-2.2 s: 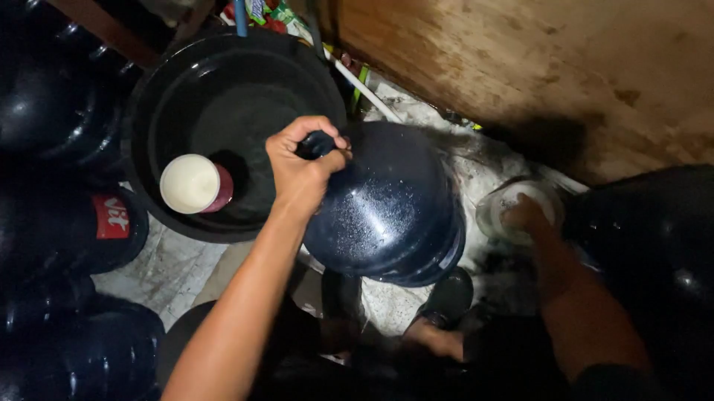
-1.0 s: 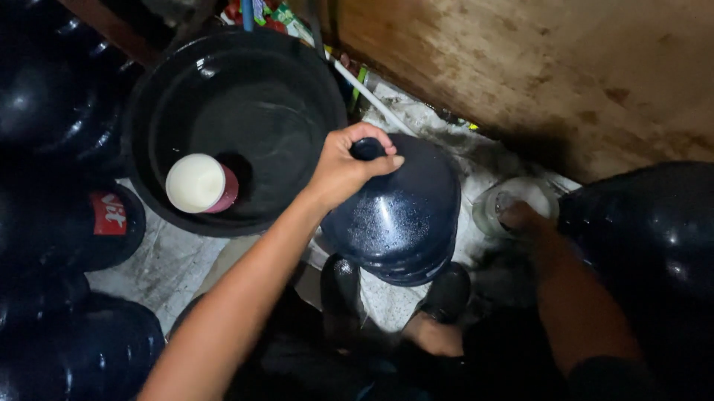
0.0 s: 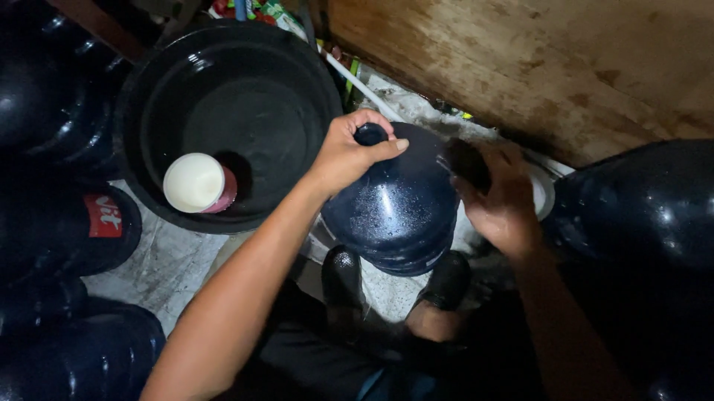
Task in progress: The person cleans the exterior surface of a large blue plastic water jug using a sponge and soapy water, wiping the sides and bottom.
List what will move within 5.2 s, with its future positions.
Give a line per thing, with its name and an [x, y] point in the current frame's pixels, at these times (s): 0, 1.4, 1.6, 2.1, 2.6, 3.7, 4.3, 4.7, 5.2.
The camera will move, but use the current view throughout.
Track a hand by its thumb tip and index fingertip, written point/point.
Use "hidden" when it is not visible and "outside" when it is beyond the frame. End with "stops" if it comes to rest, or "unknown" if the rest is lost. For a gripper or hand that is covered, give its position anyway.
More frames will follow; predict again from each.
dark scouring sponge: [464, 163] [423, 181] [423, 181] [399, 199] [415, 217] [465, 214] [426, 196] [393, 205] [449, 184]
left hand: [405, 146]/[392, 131] [407, 142]/[393, 136] [409, 143]/[395, 136] [409, 142]/[396, 135] [405, 147]/[397, 139] [383, 137]/[354, 112] [399, 155]/[387, 137] [388, 157]/[386, 144] [380, 157]/[376, 145]
right hand: [452, 177]/[472, 150] [414, 193]/[416, 168] [414, 194]/[417, 170] [392, 215]/[385, 196] [412, 231]/[402, 214] [455, 221]/[479, 195] [418, 213]/[420, 189] [402, 223]/[384, 207] [448, 198]/[447, 176]

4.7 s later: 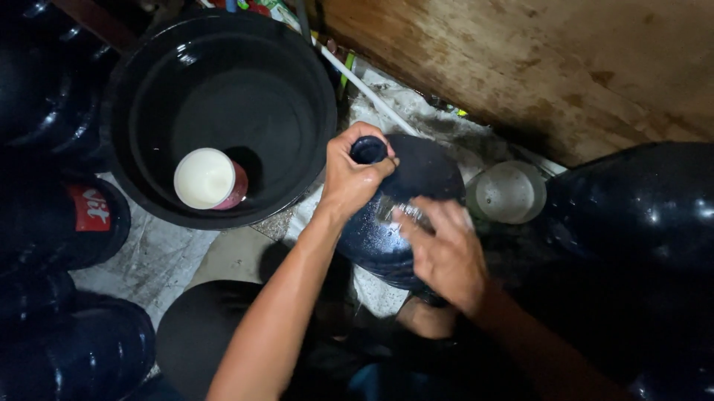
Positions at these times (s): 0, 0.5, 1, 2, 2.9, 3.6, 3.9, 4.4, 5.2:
large blue plastic water jug: [397, 207] [398, 209] [404, 213] [402, 215] [394, 218] [400, 214] [392, 211] [394, 213] [408, 219]
dark scouring sponge: [402, 213] [460, 192] [413, 269] [393, 234] [505, 183] [499, 173] [417, 242] [451, 195] [408, 226]
left hand: [397, 162]/[395, 149] [388, 162]/[384, 149] [374, 164]/[369, 147] [390, 174]/[388, 161] [370, 153]/[350, 155] [362, 155]/[347, 145] [351, 151]/[335, 143] [359, 156]/[348, 145] [395, 183]/[389, 172]
right hand: [410, 231]/[393, 215] [458, 206]/[458, 184] [424, 278]/[410, 265] [408, 259]/[385, 237] [507, 181]/[512, 181] [494, 180]/[490, 156] [437, 264]/[410, 246] [458, 219]/[449, 185] [435, 257]/[401, 230]

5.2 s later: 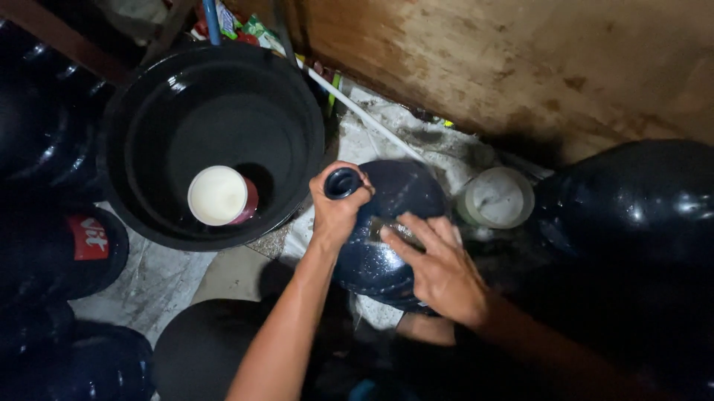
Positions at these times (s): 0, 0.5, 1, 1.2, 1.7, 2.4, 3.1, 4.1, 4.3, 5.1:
dark scouring sponge: [390, 232] [443, 223] [451, 221] [424, 242] [428, 180] [407, 185] [452, 225] [444, 187] [431, 243] [384, 242]
left hand: [376, 191]/[369, 181] [359, 188]/[352, 177] [363, 178]/[352, 161] [365, 179]/[353, 164] [371, 185]/[361, 174] [375, 185]/[366, 173] [371, 186]/[360, 174] [372, 191]/[360, 178] [359, 193]/[346, 178] [377, 216]/[372, 192]
right hand: [419, 261]/[384, 236] [455, 242]/[444, 218] [458, 240]/[454, 208] [405, 298]/[417, 244] [448, 203]/[427, 173] [429, 223]/[403, 184] [460, 238]/[460, 212] [454, 195]/[450, 167] [437, 270]/[431, 240] [411, 274]/[374, 244]

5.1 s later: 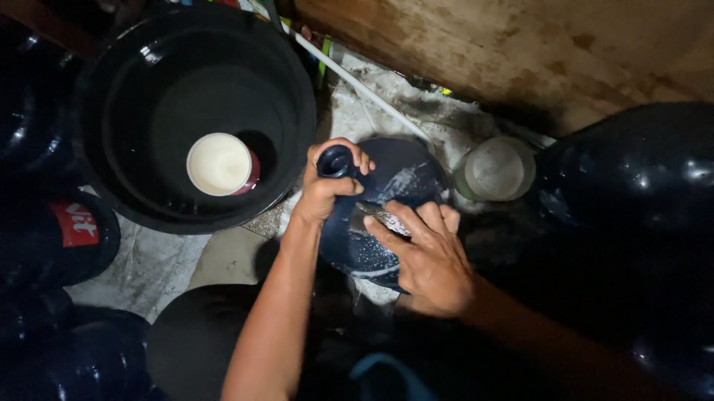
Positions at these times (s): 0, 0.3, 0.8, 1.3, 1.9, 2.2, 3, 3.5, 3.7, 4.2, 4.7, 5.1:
large blue plastic water jug: [382, 207] [382, 208] [394, 205] [384, 206] [397, 208] [389, 207] [388, 219] [384, 209] [387, 212] [392, 202] [381, 202] [384, 203]
dark scouring sponge: [375, 221] [391, 208] [453, 213] [433, 193] [393, 272] [456, 185] [415, 168] [392, 213] [480, 145] [457, 166] [422, 198] [426, 191]
left hand: [367, 193]/[360, 168] [365, 189]/[362, 162] [379, 166]/[365, 148] [357, 164]/[343, 146] [361, 168]/[349, 153] [368, 180]/[353, 156] [384, 186]/[369, 167] [380, 183]/[365, 169] [369, 178]/[356, 158] [361, 155]/[342, 144] [340, 151]/[327, 134] [338, 154]/[326, 137]
right hand: [403, 252]/[363, 223] [417, 246]/[380, 209] [464, 230]/[460, 205] [440, 222]/[435, 194] [408, 294]/[393, 278] [466, 208]/[467, 172] [435, 205]/[407, 168] [418, 243]/[382, 214] [495, 151]/[497, 147] [478, 164]/[482, 168] [429, 222]/[422, 196] [433, 211]/[432, 184]

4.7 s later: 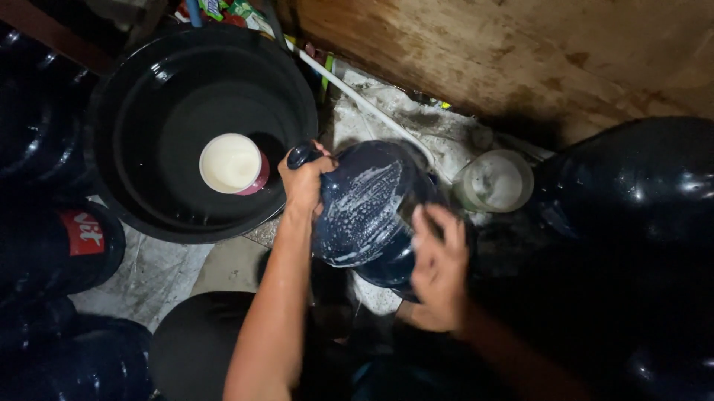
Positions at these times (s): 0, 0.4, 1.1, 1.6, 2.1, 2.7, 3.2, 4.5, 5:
dark scouring sponge: [415, 214] [419, 206] [431, 215] [425, 180] [383, 225] [449, 220] [415, 246] [379, 208] [375, 184]
left hand: [336, 166]/[323, 149] [334, 169]/[323, 152] [349, 179]/[336, 160] [377, 194]/[368, 175] [376, 196]/[369, 177] [368, 170]/[354, 156] [358, 177]/[345, 158] [360, 182]/[348, 159] [368, 172]/[352, 156]
right hand: [422, 237]/[415, 212] [426, 226]/[425, 200] [446, 244]/[429, 218] [441, 221]/[420, 173] [411, 258]/[374, 231] [456, 240]/[459, 212] [388, 293]/[412, 244] [401, 248]/[368, 208] [409, 214]/[364, 185]

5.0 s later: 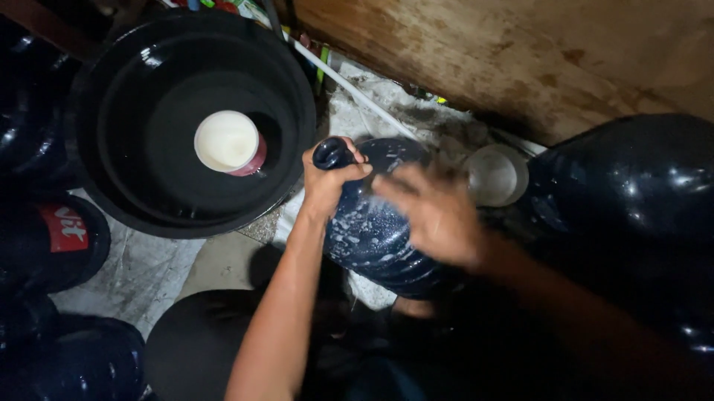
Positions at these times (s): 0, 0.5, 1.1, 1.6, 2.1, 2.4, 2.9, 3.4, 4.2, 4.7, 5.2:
large blue plastic water jug: [382, 216] [395, 216] [405, 214] [401, 223] [397, 222] [399, 217] [405, 214] [405, 213] [402, 226] [396, 226] [392, 223]
dark scouring sponge: [384, 185] [459, 193] [448, 245] [463, 209] [399, 173] [417, 154] [504, 160] [479, 187] [494, 176] [457, 206] [450, 224]
left hand: [375, 172]/[359, 155] [366, 163]/[347, 144] [379, 171]/[366, 161] [379, 182]/[368, 163] [370, 164]/[363, 157] [380, 151]/[370, 154] [364, 145]/[350, 147] [365, 177]/[349, 153] stops
right hand: [417, 215]/[373, 186] [464, 208]/[459, 180] [417, 311]/[437, 244] [468, 226]/[464, 198] [427, 215]/[392, 176] [440, 176]/[412, 145] [515, 170]/[511, 171] [482, 189]/[478, 186] [485, 183]/[486, 151] [464, 227]/[452, 204] [461, 244]/[447, 222]

